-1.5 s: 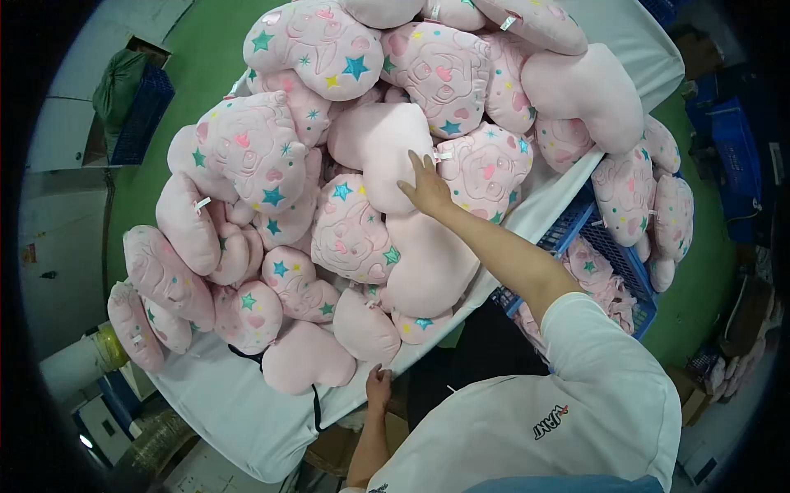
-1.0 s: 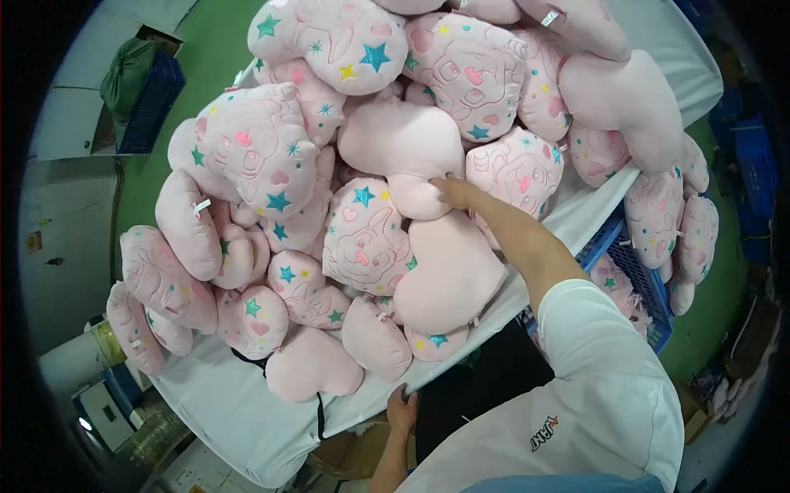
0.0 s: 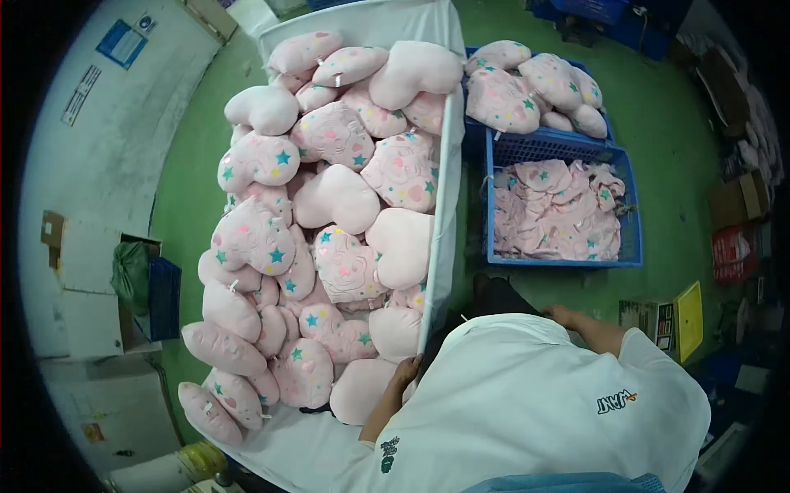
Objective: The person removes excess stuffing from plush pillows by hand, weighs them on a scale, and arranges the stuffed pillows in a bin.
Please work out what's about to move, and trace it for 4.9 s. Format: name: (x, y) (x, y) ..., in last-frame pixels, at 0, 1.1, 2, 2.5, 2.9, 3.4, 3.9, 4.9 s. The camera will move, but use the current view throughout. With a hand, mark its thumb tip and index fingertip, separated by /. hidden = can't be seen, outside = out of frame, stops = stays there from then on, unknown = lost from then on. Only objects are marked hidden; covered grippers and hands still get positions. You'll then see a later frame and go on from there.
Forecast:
left hand: (424, 362)/(418, 358) (514, 284)/(510, 278) (565, 288)/(560, 284) (628, 342)/(626, 337) (616, 283)/(620, 270) (581, 268)/(581, 261) (587, 272)/(580, 263) (587, 273)/(581, 265)
right hand: (541, 319)/(545, 320) (548, 320)/(551, 325) (615, 335)/(614, 341) (622, 371)/(617, 373) (601, 346)/(598, 344) (580, 340)/(580, 337) (665, 379)/(664, 380) (664, 380)/(659, 383)

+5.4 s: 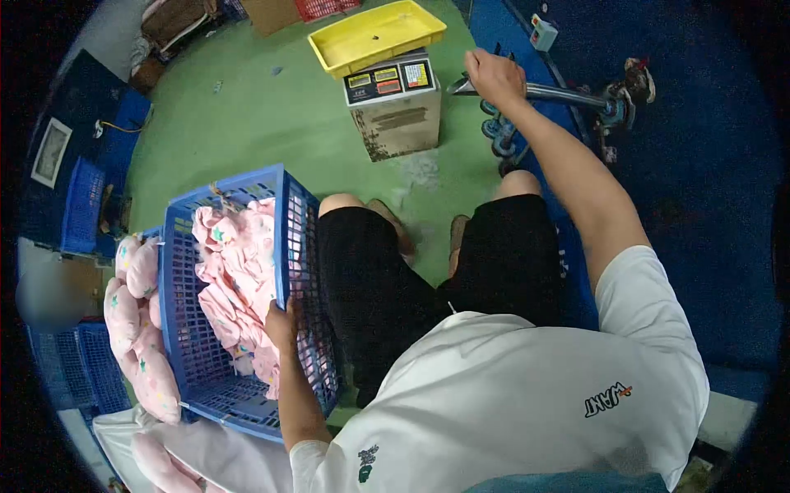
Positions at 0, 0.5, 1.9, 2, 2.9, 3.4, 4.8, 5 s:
left hand: (292, 303)/(283, 312) (291, 298)/(281, 309) (295, 295)/(286, 302) (294, 293)/(285, 300) (299, 272)/(288, 275) (292, 259)/(280, 267) unknown
right hand: (474, 59)/(484, 70) (471, 55)/(482, 66) (466, 62)/(479, 81) (466, 60)/(479, 80) outside unknown

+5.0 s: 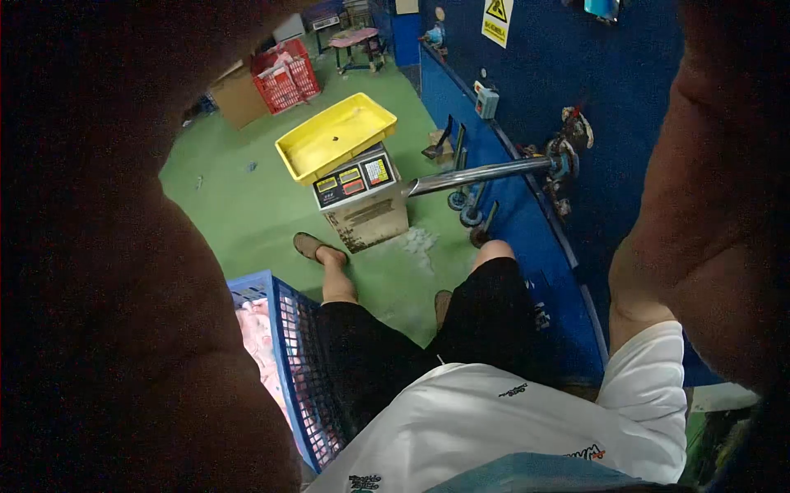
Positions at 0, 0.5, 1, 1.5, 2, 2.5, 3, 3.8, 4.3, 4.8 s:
pink unstuffed pillow cover with stars: hidden hidden hidden hidden hidden hidden hidden (193, 361) (321, 275) (368, 242)

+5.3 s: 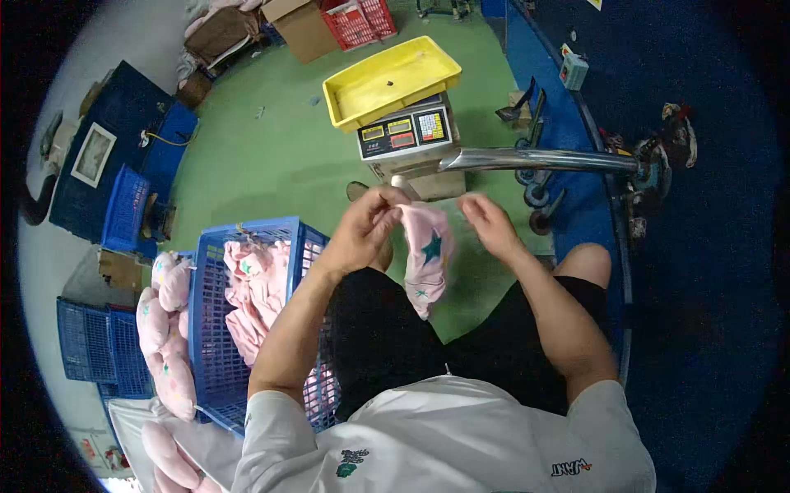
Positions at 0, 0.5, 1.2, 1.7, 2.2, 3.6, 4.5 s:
pink unstuffed pillow cover with stars: (426, 253) (454, 253) (435, 229) (437, 255) (438, 253) (446, 210) (447, 222)
left hand: (402, 216)/(405, 206) (417, 227)/(425, 230) (415, 206)/(429, 206) (433, 229)/(435, 229) (431, 226)/(433, 226) (449, 156)/(446, 163) (439, 145)/(437, 161)
right hand: (464, 213)/(461, 203) (436, 233)/(432, 227) (439, 219)/(441, 217) (440, 229)/(436, 233) (443, 222)/(438, 224) (457, 174)/(444, 168) (476, 170)/(462, 168)

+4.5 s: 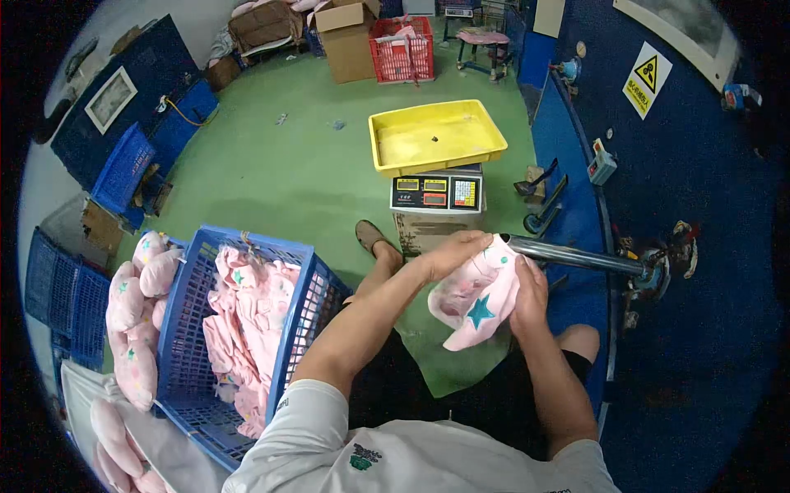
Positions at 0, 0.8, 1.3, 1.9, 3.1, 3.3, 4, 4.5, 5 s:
pink unstuffed pillow cover with stars: (476, 296) (559, 265) (524, 281) (526, 268) (541, 265) stops
small black plastic case: hidden hidden hidden (277, 446) (251, 402) (216, 365) (266, 355) (284, 337) (289, 338)
left hand: (489, 226)/(483, 240) (391, 298)/(387, 280) (290, 355)/(277, 345) (260, 422)/(263, 423) (247, 407)/(248, 402) (223, 367)/(224, 358) (288, 370)/(260, 304) (296, 345)/(271, 296) (293, 334)/(283, 295)
right hand: (520, 259)/(507, 253) (621, 280)/(628, 275) (436, 306)/(431, 291) (439, 317)/(445, 314) (391, 331)/(394, 328) (307, 340)/(295, 316) (339, 352)/(315, 295) (341, 347)/(328, 299) (339, 347)/(320, 304)

